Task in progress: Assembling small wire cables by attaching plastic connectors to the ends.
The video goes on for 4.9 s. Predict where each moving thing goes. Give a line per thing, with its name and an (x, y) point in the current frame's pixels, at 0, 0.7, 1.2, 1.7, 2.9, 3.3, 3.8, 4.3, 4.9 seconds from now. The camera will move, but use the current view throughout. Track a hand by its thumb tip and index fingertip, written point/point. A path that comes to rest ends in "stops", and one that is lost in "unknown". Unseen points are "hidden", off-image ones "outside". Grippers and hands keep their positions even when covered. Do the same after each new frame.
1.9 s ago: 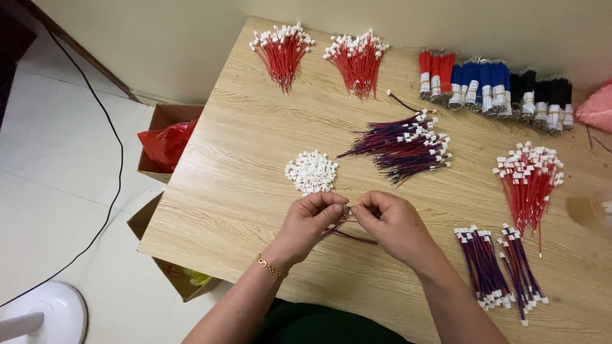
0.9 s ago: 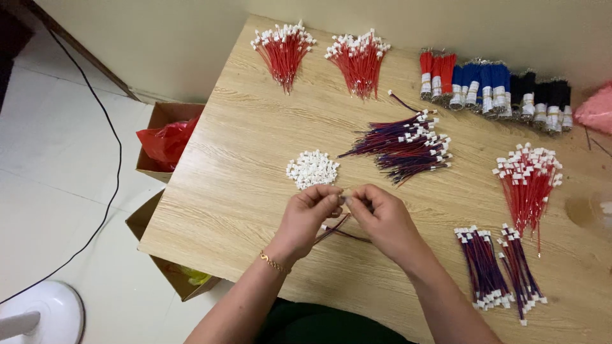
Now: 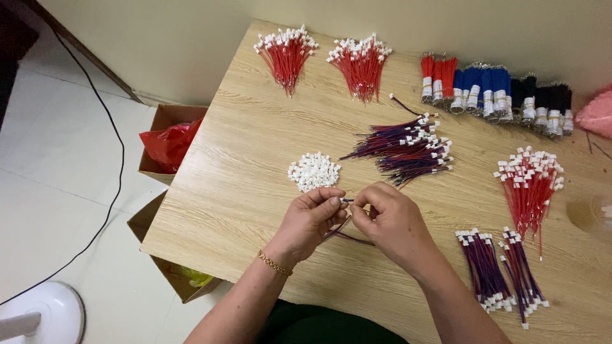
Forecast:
red and blue wire cable: (363, 205) (373, 205) (360, 234) (350, 241) stops
red and blue wire cable: (334, 231) (334, 231) (335, 217) (354, 204) (365, 210) (351, 209) (344, 219) (365, 221) (408, 209)
left hand: (338, 201)/(343, 195) (347, 205)/(340, 190) (342, 209)/(332, 216) (348, 211)/(351, 209) (333, 202)/(338, 204) (341, 207)/(341, 207) (333, 218)/(333, 223) (334, 186)/(332, 182) (344, 163)/(342, 167)
right hand: (353, 206)/(357, 209) (368, 207)/(366, 204) (355, 235)/(353, 228) (353, 206)/(351, 201) (359, 212)/(359, 214) (355, 209)/(352, 212) (349, 219)/(346, 215) (360, 222)/(359, 227) (392, 209)/(389, 213)

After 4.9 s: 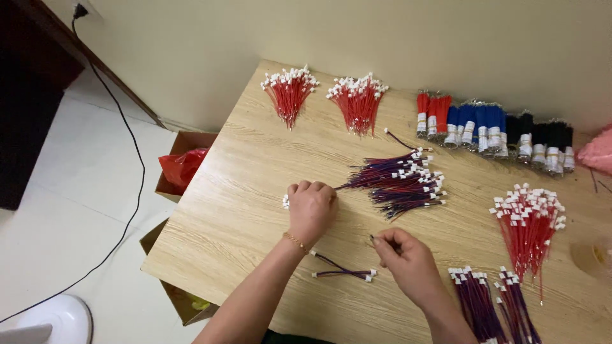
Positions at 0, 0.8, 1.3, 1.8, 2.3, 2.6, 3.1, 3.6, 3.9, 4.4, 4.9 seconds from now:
red and blue wire cable: (384, 245) (362, 237) (359, 236) (356, 239) (356, 241) (354, 241) (361, 240) (360, 241) (356, 241) (351, 259) (353, 253)
left hand: (333, 195)/(332, 199) (333, 233)/(339, 225) (336, 231)/(341, 223) (335, 233)/(339, 227) (336, 234)/(339, 228) (336, 238)/(340, 232) (336, 229)/(342, 226) (336, 232)/(340, 229) (339, 235)/(343, 230) (324, 256)/(327, 252) (338, 251)/(338, 226)
right hand: (377, 243)/(375, 246) (352, 242)/(351, 248) (350, 242)/(350, 244) (346, 241)/(348, 244) (345, 246)/(347, 250) (342, 246)/(345, 250) (345, 244)/(346, 244) (347, 246)/(349, 250) (344, 241)/(348, 244) (443, 204)/(448, 202) (446, 216)/(449, 210)

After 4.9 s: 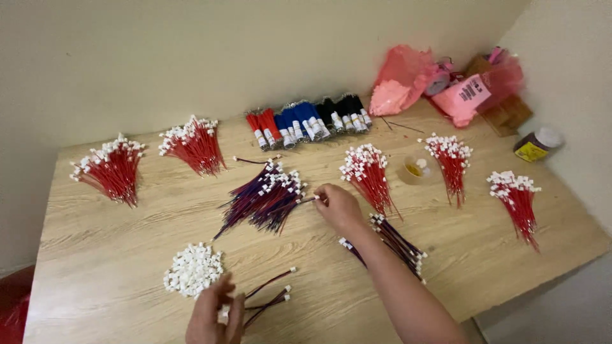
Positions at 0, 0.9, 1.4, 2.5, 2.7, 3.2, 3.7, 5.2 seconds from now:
red and blue wire cable: (294, 204) (257, 267) (241, 279) (248, 275) (248, 273) (247, 275) (247, 273) (259, 266)
left hand: (243, 296)/(230, 273) (236, 280)/(243, 285) (231, 285)/(234, 284) (233, 281)/(235, 280) (233, 281)/(236, 278) (238, 278)/(238, 277) (229, 279)/(232, 277) (220, 257)/(215, 252)
right hand: (315, 203)/(315, 197) (268, 269)/(264, 263) (248, 276)/(244, 267) (247, 281)/(249, 284) (247, 278)/(248, 278) (245, 279)/(244, 280) (246, 277)/(246, 283) (254, 272)/(254, 273)

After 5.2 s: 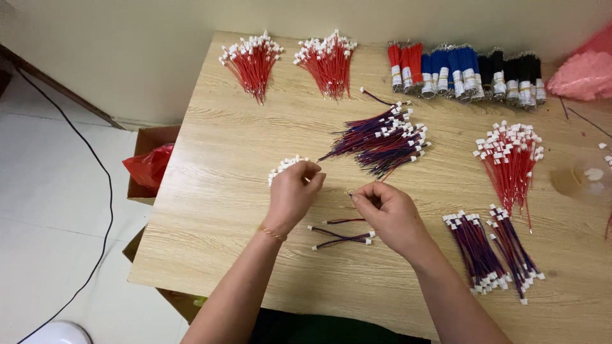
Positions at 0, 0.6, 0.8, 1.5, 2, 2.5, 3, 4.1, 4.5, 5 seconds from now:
red and blue wire cable: (363, 200) (354, 209) (354, 209) (352, 214) (352, 212) (358, 212) stops
left hand: (323, 177)/(319, 170) (335, 206)/(338, 202) (335, 206)/(337, 204) (337, 207)/(337, 209) (335, 206)/(337, 208) (327, 203)/(335, 200) (328, 207)/(334, 200) (334, 215)/(339, 207) stops
right hand: (356, 203)/(356, 204) (348, 210)/(350, 210) (347, 213)/(349, 213) (346, 215)/(347, 215) (346, 215)/(345, 213) (351, 212)/(351, 213) (351, 217)/(351, 218) stops

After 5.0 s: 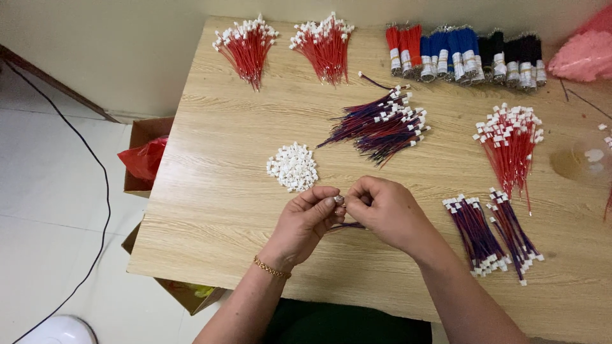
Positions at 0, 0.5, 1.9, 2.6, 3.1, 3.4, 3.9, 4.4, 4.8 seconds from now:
red and blue wire cable: (356, 201) (356, 203) (337, 212) (336, 211) (335, 206) (337, 201) (341, 200) (344, 202) (340, 208)
small white plastic connector: (338, 199) (339, 200) (327, 205) (327, 204) (326, 203) (326, 196) (331, 199) (333, 200) (330, 206)
right hand: (347, 204)/(352, 205) (348, 205)/(351, 205) (337, 207)/(339, 210) (335, 209)/(335, 210) (334, 206)/(336, 209) (340, 200)/(339, 205) (339, 199)/(339, 204) (343, 203)/(343, 206) (333, 207)/(335, 210)

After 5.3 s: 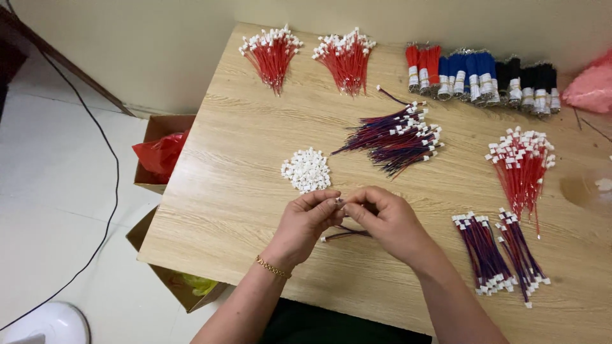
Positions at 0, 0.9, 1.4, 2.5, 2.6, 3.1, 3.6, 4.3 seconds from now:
red and blue wire cable: (356, 204) (361, 212) stops
red and blue wire cable: hidden hidden hidden (410, 162) (412, 157) (375, 184) (378, 190) (353, 208)
small white plastic connector: (339, 201) (343, 210) (347, 209) hidden hidden hidden (336, 219) hidden
left hand: (334, 201)/(338, 194) (339, 211)/(342, 204) (343, 212)/(346, 205) (337, 216)/(337, 203) (341, 208)/(343, 192) (378, 193)/(375, 158) (343, 196)/(350, 198) (344, 212)/(346, 207)
right hand: (345, 208)/(344, 208) (352, 217)/(357, 217) (353, 213)/(357, 216) (427, 162)/(428, 161) (437, 152)/(439, 148) (400, 188)/(403, 167) (416, 195)/(430, 165) (356, 210)/(355, 211)

